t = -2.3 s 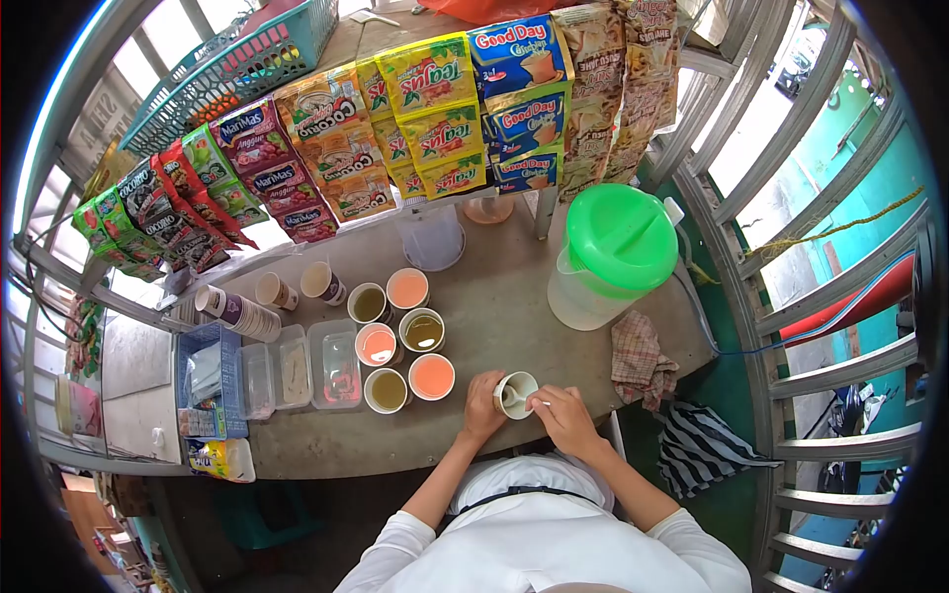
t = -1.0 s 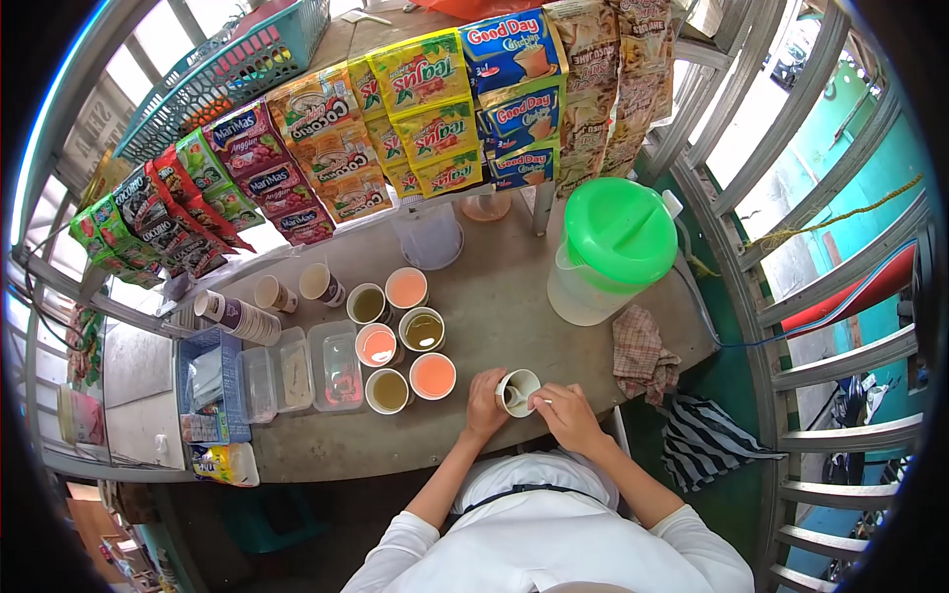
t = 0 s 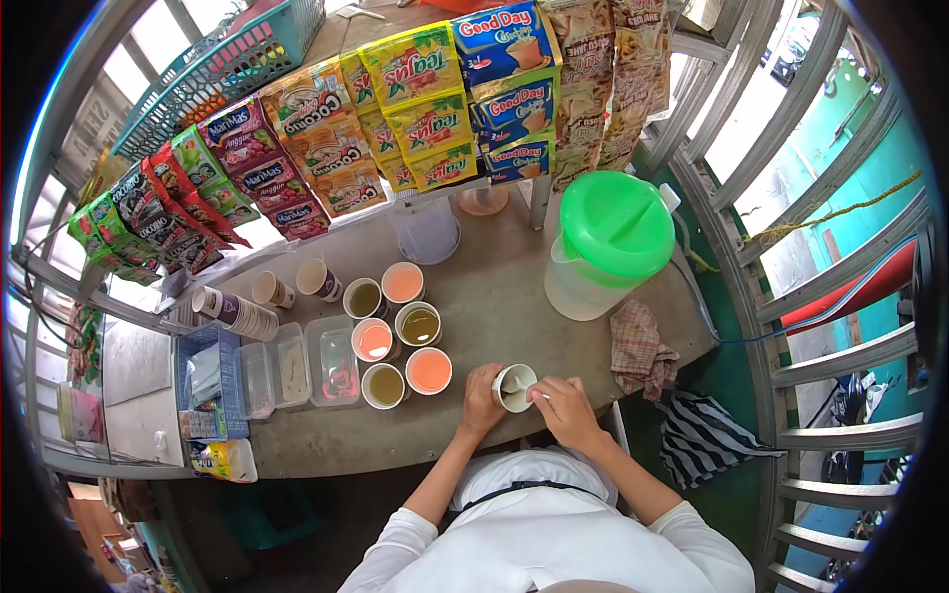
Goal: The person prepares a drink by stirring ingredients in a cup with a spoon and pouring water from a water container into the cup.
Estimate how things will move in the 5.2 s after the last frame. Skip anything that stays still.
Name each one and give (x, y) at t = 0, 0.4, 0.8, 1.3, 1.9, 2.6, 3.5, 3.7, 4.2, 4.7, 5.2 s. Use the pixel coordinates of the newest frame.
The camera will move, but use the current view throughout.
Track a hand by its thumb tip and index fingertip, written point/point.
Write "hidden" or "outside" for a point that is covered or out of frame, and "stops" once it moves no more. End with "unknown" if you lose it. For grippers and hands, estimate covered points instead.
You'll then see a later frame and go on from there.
right hand: (534, 398)/(532, 402) (534, 402)/(528, 404) (528, 415)/(515, 407) (523, 417)/(513, 408) (526, 412)/(519, 405) (530, 411)/(522, 406) (533, 413)/(526, 407) stops

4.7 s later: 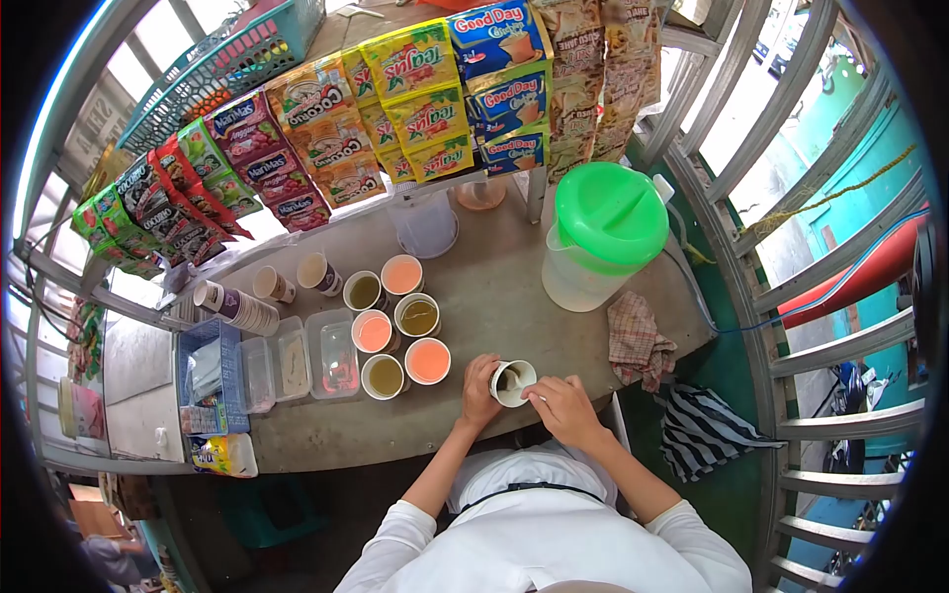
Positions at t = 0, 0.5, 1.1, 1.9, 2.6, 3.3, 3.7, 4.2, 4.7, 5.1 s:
white paper cup: (513, 382) (514, 380) (513, 381) (514, 377) (512, 379) (503, 369) (505, 356) (515, 365) (511, 380) (507, 391)
white plastic spoon: (517, 385) (518, 387) (510, 387) (513, 377) (506, 380) (507, 362) (486, 402) stops
clear water pitcher with green lid: (602, 236) (602, 236) (602, 236) (602, 236) (602, 236) (602, 236) (603, 233) (593, 237) (563, 286) (544, 316)
left hand: (512, 383)/(497, 363) (513, 385)/(498, 360) (517, 387)/(495, 362) (520, 389)/(496, 362) (514, 387)/(493, 363) (522, 385)/(489, 348) (528, 379)/(491, 338) (531, 390)/(500, 342) (522, 408)/(504, 355) (518, 417)/(499, 363)
right hand: (534, 398)/(527, 398) (533, 399)/(527, 401) (532, 395)/(529, 398) (534, 393)/(531, 396) (533, 393)/(528, 396) (528, 381)/(533, 346) (677, 227)/(654, 222) (640, 191)/(613, 186) (602, 252)/(572, 216) (572, 296)/(546, 250)

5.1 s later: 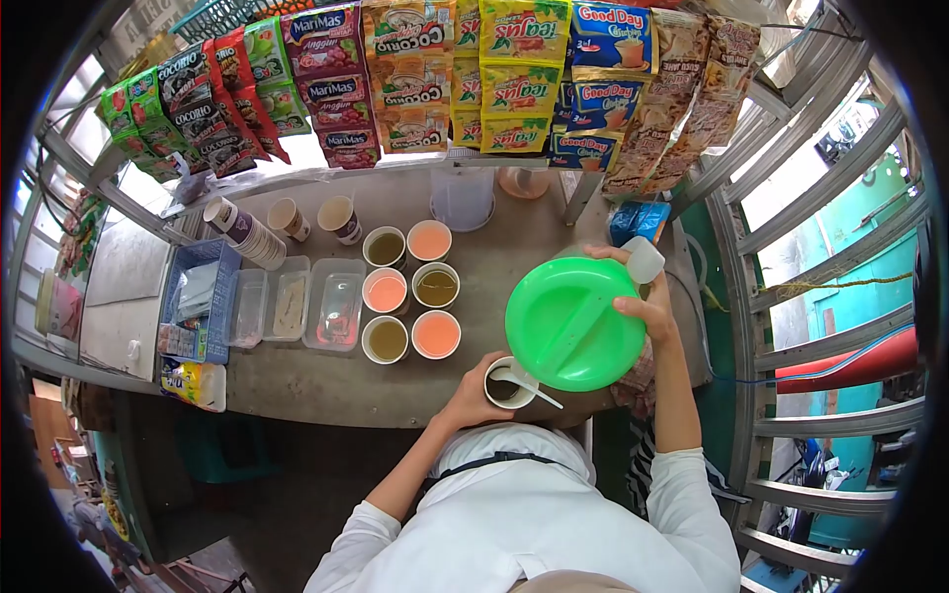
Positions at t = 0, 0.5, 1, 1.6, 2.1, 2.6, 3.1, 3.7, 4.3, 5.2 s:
white paper cup: (510, 384) (502, 389) (497, 392) stops
clear water pitcher with green lid: (580, 319) (561, 326) (553, 328) hidden hidden (545, 331) stops
right hand: (615, 307)/(597, 255) (586, 333)/(573, 279) (573, 337)/(563, 283) unknown

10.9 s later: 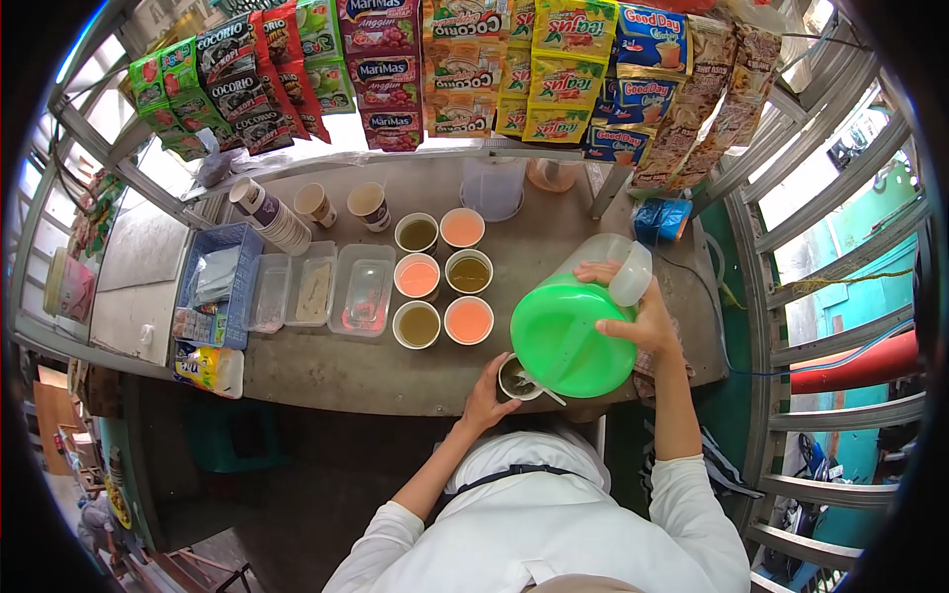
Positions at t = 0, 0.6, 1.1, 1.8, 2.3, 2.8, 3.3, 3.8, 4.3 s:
clear water pitcher with green lid: hidden (581, 317) (581, 317) (582, 318) (584, 315) (581, 314) (583, 311) (586, 309) (605, 298)

